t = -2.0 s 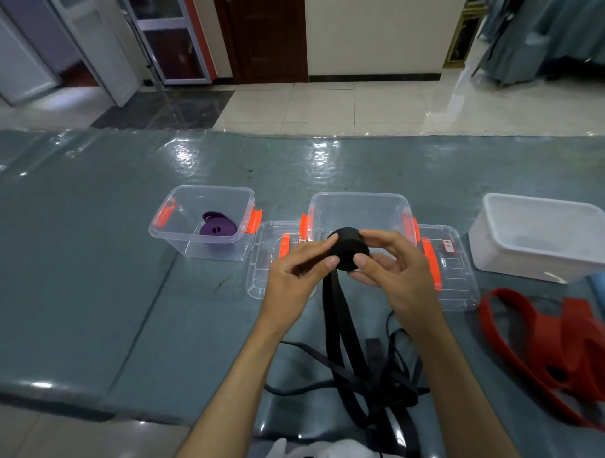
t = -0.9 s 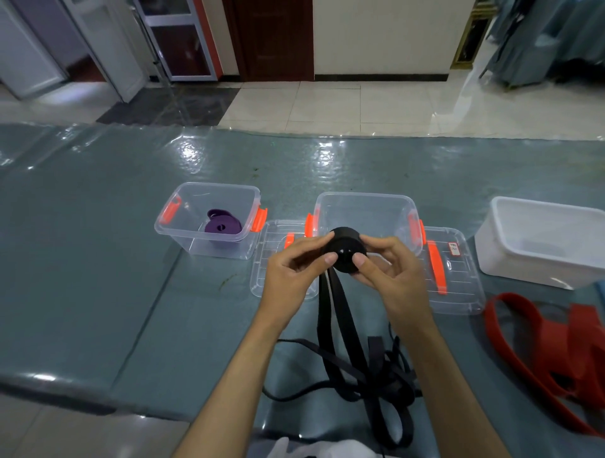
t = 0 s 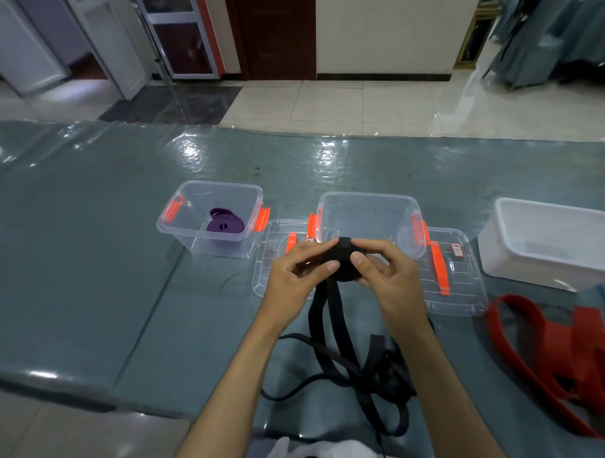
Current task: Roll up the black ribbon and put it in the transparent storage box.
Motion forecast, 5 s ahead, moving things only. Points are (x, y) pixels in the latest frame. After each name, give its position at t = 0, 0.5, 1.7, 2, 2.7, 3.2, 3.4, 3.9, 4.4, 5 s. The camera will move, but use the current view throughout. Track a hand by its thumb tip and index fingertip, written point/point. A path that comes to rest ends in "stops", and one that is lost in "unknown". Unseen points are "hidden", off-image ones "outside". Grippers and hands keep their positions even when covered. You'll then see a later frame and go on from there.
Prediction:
black ribbon: (344, 260) (346, 258) (342, 255) (343, 246) (342, 246) (348, 241) (348, 252) (353, 259) (349, 248) (340, 253)
left hand: (334, 262)/(334, 236) (336, 257)/(333, 237) (331, 256)/(325, 238) (330, 254)/(327, 226) (328, 246)/(324, 229) (335, 252)/(331, 222) (338, 254)/(330, 226) (342, 256)/(333, 234) (333, 248)/(332, 230) (330, 242)/(325, 225)
right hand: (355, 256)/(353, 245) (355, 261)/(365, 254) (354, 256)/(362, 250) (357, 246)/(363, 231) (355, 243)/(363, 231) (361, 239)/(367, 221) (360, 245)/(372, 240) (361, 248)/(369, 238) (358, 247)/(370, 229) (354, 252)/(362, 242)

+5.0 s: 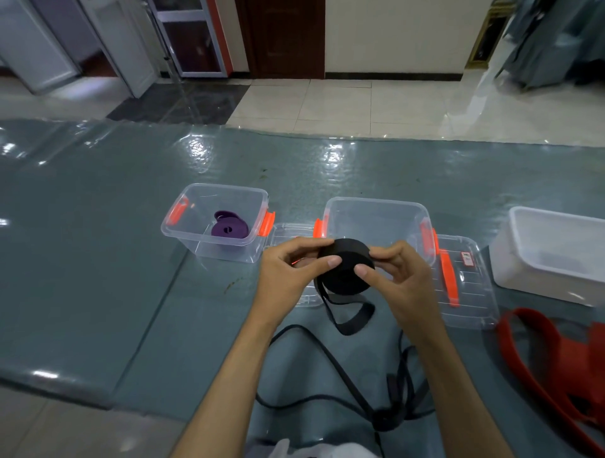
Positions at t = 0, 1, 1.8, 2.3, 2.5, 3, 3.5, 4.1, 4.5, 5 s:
black ribbon: (346, 267) (353, 264) (357, 267) (356, 268) (353, 272) (352, 285) (356, 286) (361, 284) (363, 284) (370, 259)
left hand: (336, 256)/(331, 238) (335, 264)/(332, 248) (336, 260)/(333, 249) (332, 266)/(332, 249) (335, 263)/(331, 247) (343, 272)/(333, 259) (337, 278)/(331, 265) (335, 271)/(328, 261) (339, 269)/(328, 265) (345, 259)/(335, 253)
right hand: (361, 267)/(370, 256) (367, 265)/(378, 246) (371, 271)/(382, 240) (363, 273)/(374, 244) (359, 276)/(375, 256) (358, 279)/(376, 265) (359, 282)/(378, 269) (364, 281)/(374, 261) (366, 278)/(377, 260) (377, 255)/(391, 245)

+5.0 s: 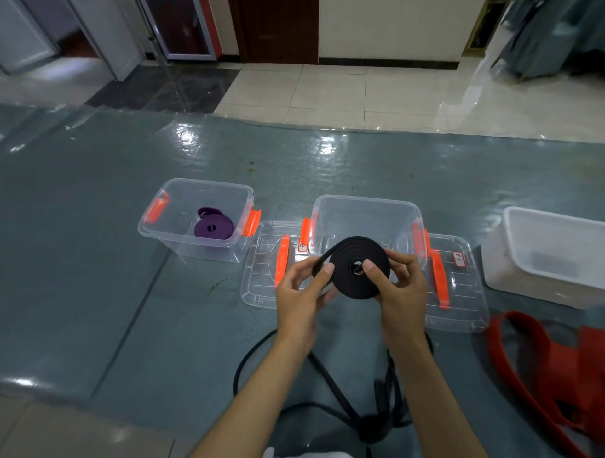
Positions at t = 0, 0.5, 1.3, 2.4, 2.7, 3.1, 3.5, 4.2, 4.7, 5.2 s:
black ribbon: (358, 267) (367, 226) (361, 242) stops
black ribbon: (373, 422) (373, 422) (373, 422) (373, 422) (373, 422) (373, 422) (374, 411) (356, 383) (340, 360) (340, 334)
left hand: (331, 268)/(322, 260) (350, 218)/(342, 212) (354, 234)/(346, 234) (352, 238)/(353, 235) (334, 300)/(336, 300) (323, 347)/(325, 345) (332, 357)/(337, 353) (368, 349)/(369, 333) (347, 328)/(356, 314) (359, 292)/(343, 267)
right hand: (365, 264)/(381, 253) (374, 225)/(387, 221) (367, 247)/(370, 247) (397, 247)/(392, 239) (414, 337)/(411, 332) (396, 372)/(419, 357) (418, 366)/(413, 353) (384, 337)/(383, 325) (356, 302)/(364, 301) (345, 280)/(350, 265)

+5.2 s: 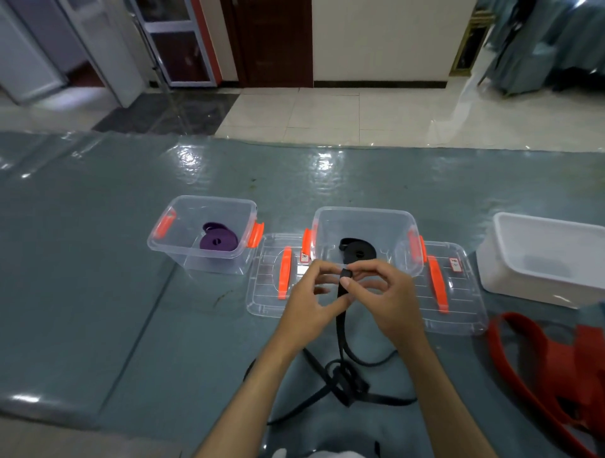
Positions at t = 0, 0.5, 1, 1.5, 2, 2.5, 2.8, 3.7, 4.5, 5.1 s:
black ribbon: (343, 340) (337, 342) (340, 344) (340, 342) (340, 341) (339, 342) (350, 276) (351, 273) (350, 272) (360, 272)
left hand: (358, 291)/(342, 269) (345, 280)/(349, 267) (352, 287)/(358, 268) (353, 288)/(352, 279) (353, 284)/(351, 274) (348, 281)/(351, 264) (350, 281)/(344, 272) (345, 273)/(341, 262) (347, 270)/(342, 257) (350, 275)/(348, 261)
right hand: (344, 281)/(349, 266) (352, 276)/(354, 267) (362, 271)/(363, 268) (368, 276)/(371, 274) (360, 282)/(350, 280) (357, 277)/(355, 262) (362, 276)/(359, 266) (358, 271)/(362, 266) (358, 274)/(365, 271) (366, 272)/(372, 262)

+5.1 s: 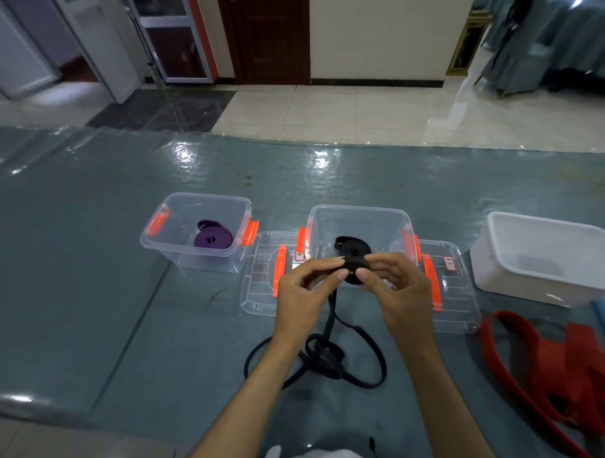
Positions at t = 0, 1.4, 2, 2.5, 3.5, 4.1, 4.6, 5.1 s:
black ribbon: (354, 270) (348, 278) (356, 271) (357, 270) (352, 248) (355, 248) (354, 257) (360, 255)
left hand: (343, 273)/(341, 259) (344, 277)/(333, 264) (342, 277)/(341, 255) (343, 270)/(340, 252) (346, 252)/(339, 225) (339, 255)/(335, 232) stops
right hand: (359, 270)/(366, 260) (355, 276)/(365, 273) (363, 267)/(368, 254) (359, 268)/(367, 253) (354, 248)/(372, 238) (360, 245)/(371, 230) (355, 255)/(375, 248) (359, 251)/(382, 239)

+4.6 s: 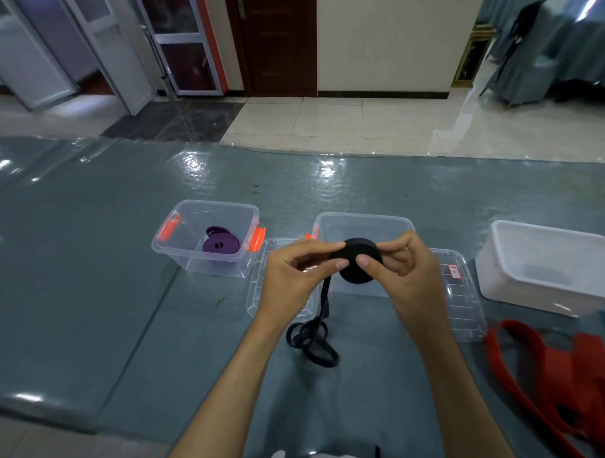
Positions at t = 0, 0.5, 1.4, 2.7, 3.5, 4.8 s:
black ribbon: (357, 261) (362, 258) (355, 270) (353, 274) (354, 270) (363, 277)
left hand: (344, 259)/(339, 237) (346, 259)/(340, 237) (338, 266)/(332, 256) (339, 272)/(338, 248) (335, 269)/(331, 248) (346, 278)/(345, 250)
right hand: (358, 258)/(377, 252) (362, 255)/(385, 243) (366, 258)/(366, 244) (353, 268)/(360, 249) (368, 257)/(376, 250) (371, 254)/(375, 252)

